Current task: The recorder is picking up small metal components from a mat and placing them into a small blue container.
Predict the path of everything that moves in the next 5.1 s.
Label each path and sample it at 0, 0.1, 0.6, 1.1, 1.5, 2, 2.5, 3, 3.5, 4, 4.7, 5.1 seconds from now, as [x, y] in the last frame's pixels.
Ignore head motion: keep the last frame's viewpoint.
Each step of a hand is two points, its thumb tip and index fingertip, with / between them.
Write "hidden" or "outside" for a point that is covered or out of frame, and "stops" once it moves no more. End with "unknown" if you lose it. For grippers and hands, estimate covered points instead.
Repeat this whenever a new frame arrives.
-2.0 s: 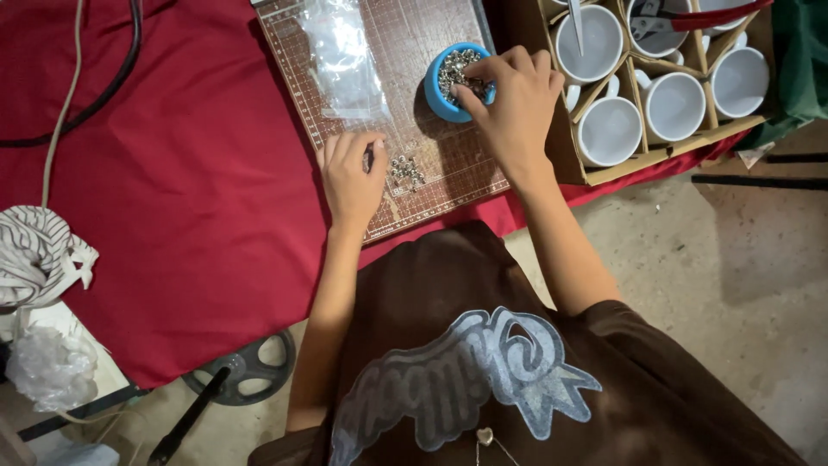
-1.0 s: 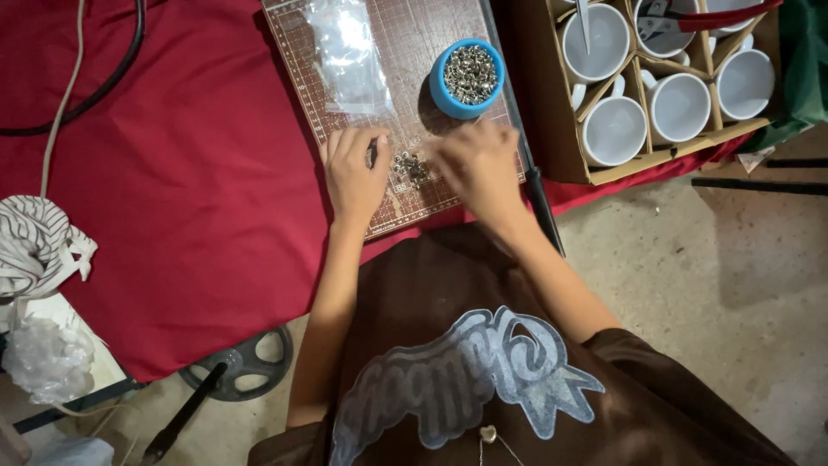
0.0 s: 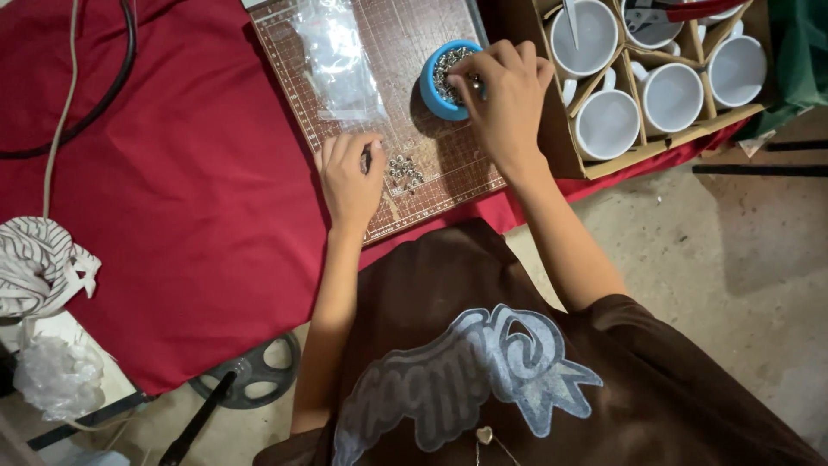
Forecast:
pile of small metal parts: [404, 173] [404, 173] [404, 173] [404, 173] [404, 173] [404, 173] [404, 173] [404, 173] [416, 175] [394, 168] [372, 161] [372, 161]
left hand: [377, 143]/[377, 140] [377, 142]/[378, 139] [377, 144]/[377, 140] [380, 146]/[381, 143] [378, 140]/[379, 135] [378, 134]/[378, 130] [378, 130]/[378, 125] [376, 129]/[379, 126] [410, 151]/[406, 118] [428, 166]/[427, 151] [356, 148]/[358, 130] [352, 152]/[360, 135]
right hand: [453, 80]/[459, 71] [460, 75]/[465, 70] [424, 155]/[430, 144] [461, 91]/[473, 77] [465, 82]/[463, 68] [459, 72]/[462, 56] [442, 118]/[442, 101] [458, 69]/[462, 59] [444, 153]/[443, 139] [474, 155]/[478, 148] [407, 167]/[404, 155] [459, 106]/[470, 89]

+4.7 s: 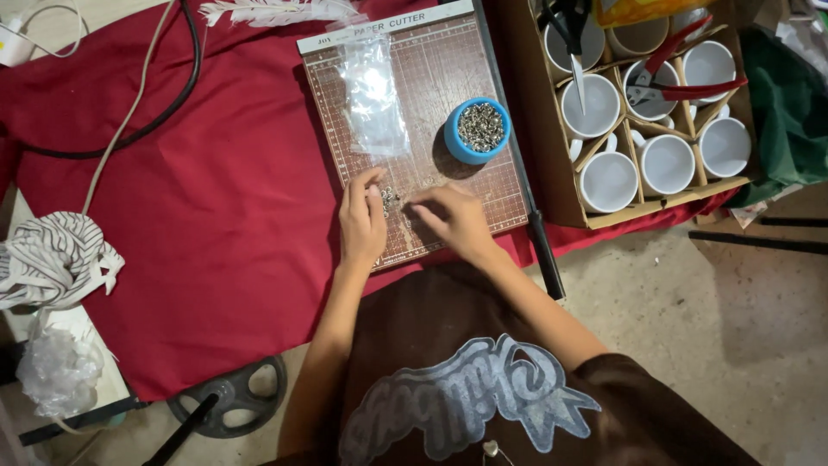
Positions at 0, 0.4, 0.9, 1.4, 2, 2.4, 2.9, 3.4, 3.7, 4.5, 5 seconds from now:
right hand: [418, 208]/[417, 197] [473, 160]/[484, 146] [487, 134]/[493, 128] [412, 210]/[413, 198] [461, 145]/[465, 131] [472, 129]/[481, 126] [474, 148]/[475, 142] [412, 196]/[416, 185] [408, 201]/[409, 187] [487, 125]/[490, 126] [441, 175]/[441, 162]

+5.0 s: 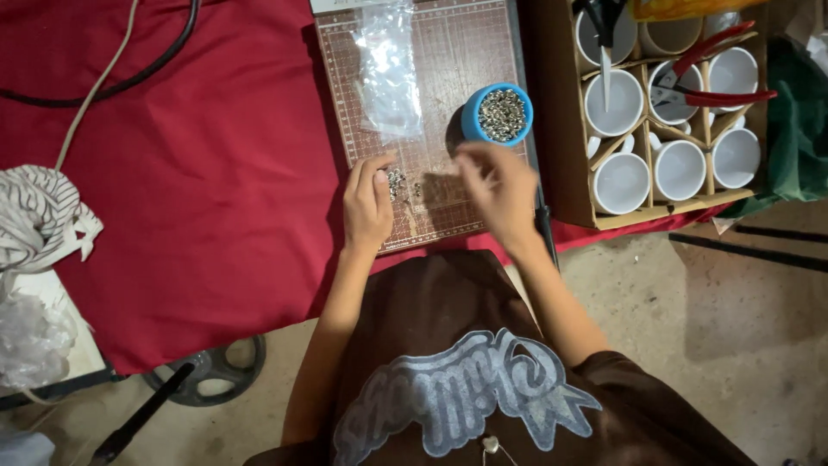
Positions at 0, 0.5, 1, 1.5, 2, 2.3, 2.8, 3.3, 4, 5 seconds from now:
right hand: [462, 160]/[463, 147] [498, 123]/[503, 114] [500, 121]/[509, 116] [500, 122]/[511, 118] [428, 192]/[430, 168] [489, 129]/[499, 112] [490, 122]/[493, 115] [519, 117]/[516, 106] [490, 120]/[497, 105] [487, 128]/[495, 121]

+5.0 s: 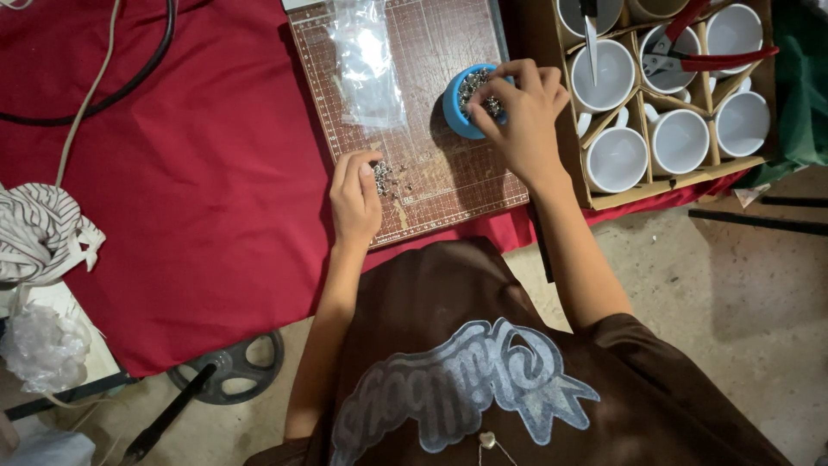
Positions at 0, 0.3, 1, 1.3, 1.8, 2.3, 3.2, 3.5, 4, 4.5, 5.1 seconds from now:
left hand: [364, 163]/[376, 155] [363, 163]/[376, 157] [363, 164]/[375, 156] [362, 165]/[375, 157] [362, 166]/[374, 158] [362, 165]/[375, 158] [362, 163]/[374, 157] [363, 164]/[375, 157] [362, 164]/[374, 157] [361, 161]/[372, 151] [360, 184]/[345, 142]
right hand: [470, 112]/[478, 103] [494, 107]/[498, 101] [467, 126]/[468, 112] [463, 110]/[466, 96] [463, 113]/[472, 103] [468, 111]/[469, 98] [406, 191]/[411, 180] [469, 127]/[467, 112] [475, 112]/[481, 101] [413, 185]/[413, 156] [373, 172]/[366, 137]

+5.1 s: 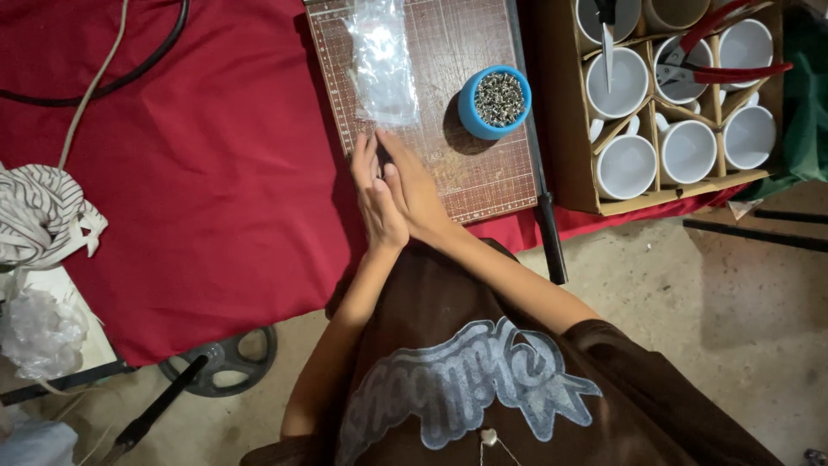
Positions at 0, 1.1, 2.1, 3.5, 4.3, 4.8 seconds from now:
left hand: [375, 178]/[361, 135] [319, 173]/[327, 143] [329, 171]/[340, 144] [332, 170]/[352, 151] stops
right hand: [387, 168]/[382, 132] [511, 99]/[522, 88] [521, 130]/[503, 117] [443, 180]/[446, 174] [445, 179]/[447, 170] [500, 112]/[512, 94]

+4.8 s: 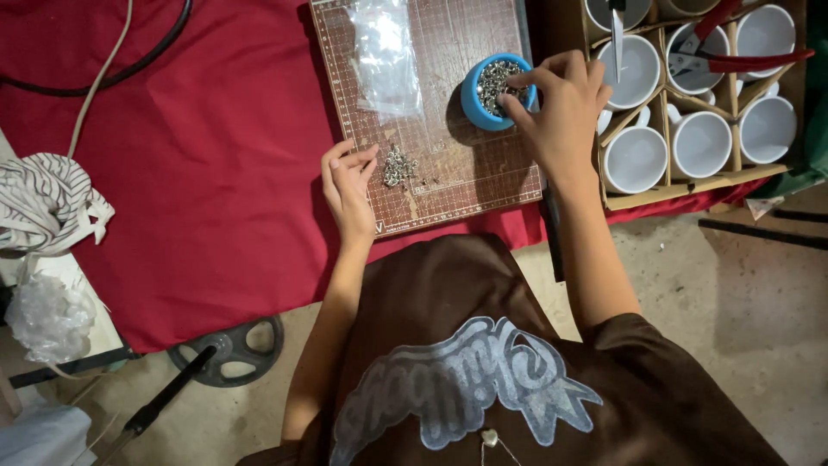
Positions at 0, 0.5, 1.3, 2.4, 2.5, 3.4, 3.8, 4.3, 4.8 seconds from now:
left hand: [331, 160]/[351, 142] [331, 161]/[353, 143] [333, 159]/[356, 143] [337, 159]/[358, 146] [337, 159]/[358, 146] [343, 157]/[367, 155] stops
right hand: [504, 102]/[515, 84] [512, 95]/[519, 85] [441, 166]/[449, 149] [483, 111]/[491, 103] [456, 142]/[462, 133] [498, 96]/[510, 89] [498, 98]/[507, 87] [428, 168]/[434, 161] [494, 102]/[500, 74]

